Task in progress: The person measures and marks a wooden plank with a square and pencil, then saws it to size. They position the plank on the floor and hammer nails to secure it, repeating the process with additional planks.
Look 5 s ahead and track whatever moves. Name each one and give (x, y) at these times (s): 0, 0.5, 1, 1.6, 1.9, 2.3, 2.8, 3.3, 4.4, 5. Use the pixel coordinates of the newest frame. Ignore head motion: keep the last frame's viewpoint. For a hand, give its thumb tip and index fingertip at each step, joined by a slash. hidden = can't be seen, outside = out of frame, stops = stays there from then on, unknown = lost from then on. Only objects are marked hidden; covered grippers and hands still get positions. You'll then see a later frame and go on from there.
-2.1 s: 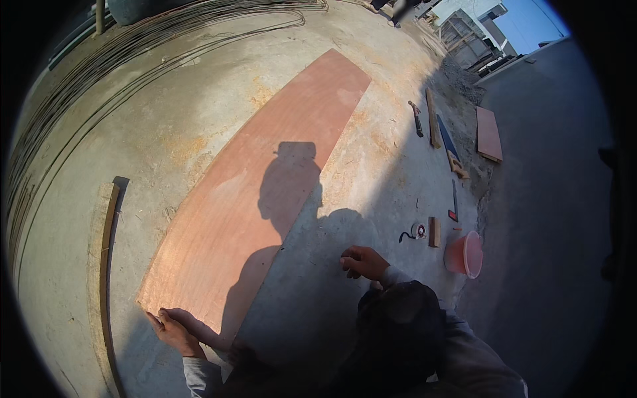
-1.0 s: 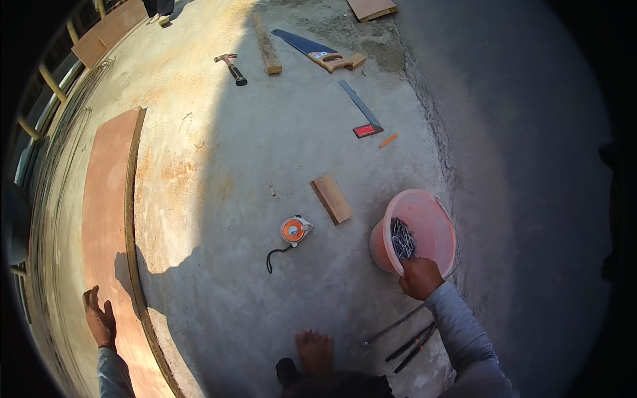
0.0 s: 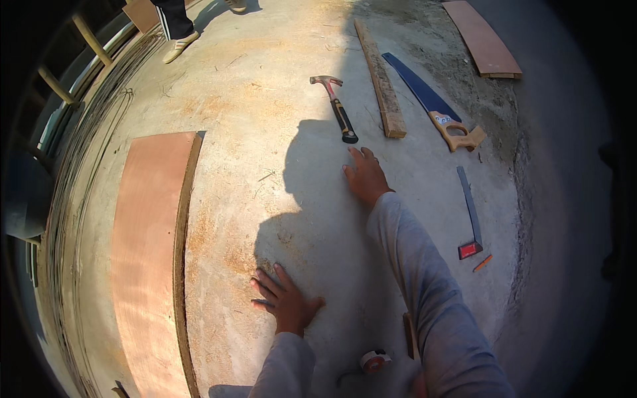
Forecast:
claw hammer with red shaft and black grip: (336, 107) (343, 179) (350, 338) (350, 338) (350, 338) (350, 338) (350, 338) (350, 338) (350, 338) (354, 334)
small bunch of steel nails: hidden hidden hidden hidden hidden (445, 387) outside outside outside outside
left hand: (323, 303)/(270, 269) (323, 302)/(272, 270) (276, 266)/(251, 239) (207, 357)/(187, 337) (211, 361)/(197, 343) outside/(316, 387) outside outside outside outside
right hand: (348, 168)/(354, 150) (339, 237)/(336, 227) (472, 387)/(468, 386) (446, 366)/(443, 362) (440, 365)/(439, 361) (446, 388)/(443, 386) outside (447, 376)/(446, 374) (466, 378)/(464, 376) (344, 355)/(352, 336)

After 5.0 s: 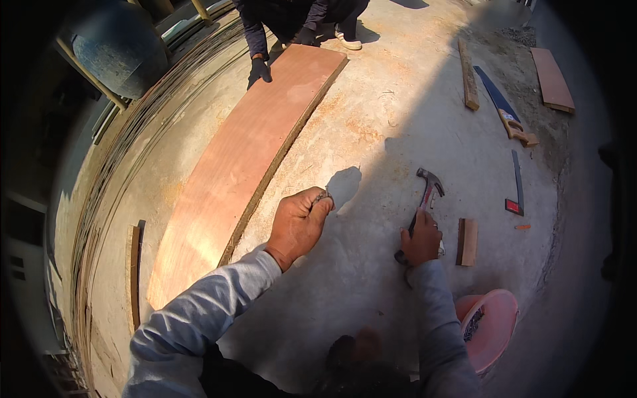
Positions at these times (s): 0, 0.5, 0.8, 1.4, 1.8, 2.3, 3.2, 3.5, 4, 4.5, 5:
claw hammer with red shaft and black grip: (421, 212) (431, 197) (369, 194) (145, 271) (153, 274) (186, 302) (149, 296) (142, 295) (136, 294) stops
small bunch of steel nails: (320, 198) (133, 334) (165, 323) (173, 308) (163, 312) (158, 302) (164, 297) (162, 297) (160, 295) (168, 301) (169, 300)
left hand: (324, 204)/(325, 210) (133, 330)/(140, 333) (163, 323)/(169, 322) (171, 306)/(172, 303) (162, 311)/(161, 308) (157, 299)/(157, 297) (164, 295)/(160, 292) (162, 295)/(159, 292) (159, 293)/(159, 292) (165, 297)/(162, 294) (168, 298)/(165, 295)
right hand: (407, 231)/(419, 212) (421, 206)/(426, 204) (365, 211)/(359, 191) (144, 278)/(136, 272) (152, 285)/(148, 274) (178, 309)/(182, 288) (154, 300)/(142, 293) (144, 299)/(135, 296) (140, 297)/(129, 296) stops

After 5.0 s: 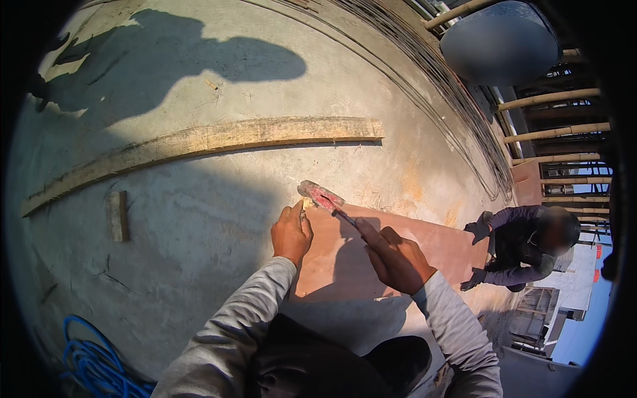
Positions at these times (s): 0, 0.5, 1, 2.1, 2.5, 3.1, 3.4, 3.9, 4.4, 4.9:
claw hammer with red shaft and black grip: (354, 223) (353, 224) (375, 233) (368, 251) (359, 259) (389, 277) (391, 277) (375, 268) (373, 268) (405, 264)
small bunch of steel nails: (301, 218) (302, 216) (302, 216) (300, 217) (302, 236) (346, 284) (357, 276) (377, 214) stops
left hand: (303, 217)/(301, 205) (304, 217)/(301, 202) (304, 221)/(300, 204) (302, 219)/(299, 204) (307, 239)/(310, 214) (347, 286)/(351, 279) (357, 285)/(356, 280) (379, 219)/(382, 216) stops
right hand: (370, 252)/(360, 216) (372, 251)/(362, 218) (367, 251)/(362, 217) (360, 257)/(368, 245) (352, 269)/(359, 262) (363, 282)/(372, 282) (369, 280)/(376, 282) (365, 264)/(358, 270) (365, 269)/(361, 270) (395, 274)/(410, 264)

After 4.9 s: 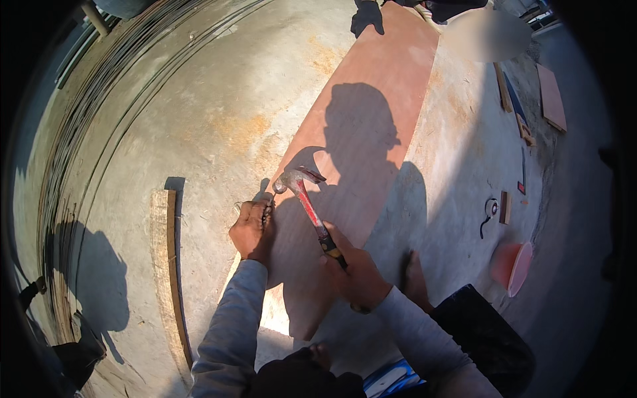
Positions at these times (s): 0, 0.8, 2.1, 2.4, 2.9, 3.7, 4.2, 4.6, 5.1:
claw hammer with red shaft and black grip: (322, 233) (349, 218) (313, 238) (321, 231) (348, 215) (303, 255) (319, 238) (329, 251) (400, 194)
small bunch of steel nails: (267, 211) (258, 220) (247, 216) (246, 214) (245, 219) (241, 218) (241, 221) (241, 220) (343, 222)
left hand: (264, 209)/(266, 203) (253, 213)/(254, 203) (244, 212)/(242, 208) (246, 216)/(240, 207) (243, 218)/(238, 207) (241, 220)/(239, 209) (238, 222)/(239, 212) (239, 217)/(237, 209) (348, 229)/(336, 208)
right hand: (324, 260)/(327, 220) (337, 248)/(348, 208) (319, 264)/(316, 219) (324, 261)/(320, 215) (330, 246)/(341, 200) (312, 261)/(316, 220) (317, 266)/(321, 225) (321, 261)/(316, 229) (398, 236)/(402, 217)

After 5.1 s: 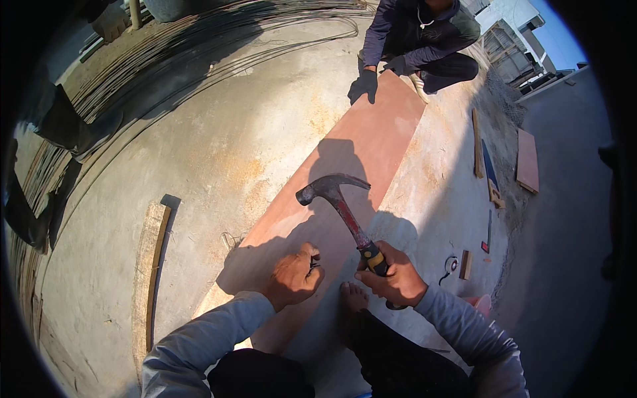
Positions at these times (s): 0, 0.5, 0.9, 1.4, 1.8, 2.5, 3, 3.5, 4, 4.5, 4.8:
claw hammer with red shaft and black grip: (363, 245) (365, 212) (360, 176) (361, 185) (359, 192) (360, 199) (350, 198) (362, 176) (357, 176) (367, 172) (356, 181)
small bunch of steel nails: (314, 263) (346, 239) (330, 190) (323, 198) (330, 203) (306, 163) (302, 167) (304, 168) (306, 169) (299, 170) (281, 182)
left hand: (317, 269)/(309, 251) (352, 245)/(344, 232) (329, 185)/(333, 191) (324, 197)/(336, 197) (336, 197)/(332, 197) (311, 162)/(310, 160) (306, 165)/(305, 161) (306, 167)/(307, 164) (308, 168)/(308, 166) (296, 171)/(296, 168) (281, 178)/(279, 178)
right hand: (358, 277)/(363, 263) (350, 234)/(355, 223) (343, 188)/(346, 185) (346, 203)/(350, 201) (351, 204)/(353, 204) (355, 209)/(359, 209) (348, 210)/(352, 197) (361, 190)/(362, 167) (363, 185)/(364, 159) (367, 187)/(368, 166) (360, 193)/(362, 169)

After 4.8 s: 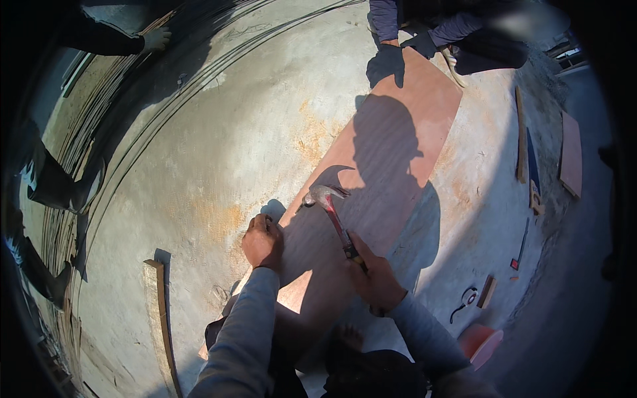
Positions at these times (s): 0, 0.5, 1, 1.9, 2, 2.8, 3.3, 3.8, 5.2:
claw hammer with red shaft and black grip: (347, 246) (384, 222) (355, 247) (360, 253) (352, 263) (341, 237) (368, 216) (383, 203) (392, 160)
small bunch of steel nails: (269, 224) (270, 221) (272, 220) (275, 222) (274, 220) (286, 252) (338, 212) (358, 211) (340, 142)
left hand: (268, 220)/(268, 218) (269, 221)/(269, 219) (271, 222)/(269, 219) (274, 223)/(270, 219) (274, 224)/(272, 219) (285, 247)/(289, 241) (337, 208)/(344, 211) (354, 198)/(361, 204) (345, 141)/(344, 137)
right hand: (350, 263)/(357, 228) (362, 250)/(377, 214) (355, 260)/(368, 228) (346, 272)/(351, 242) (350, 274)/(350, 244) (332, 263)/(339, 248) (349, 235)/(357, 221) (368, 219)/(378, 208) (392, 179)/(399, 148)

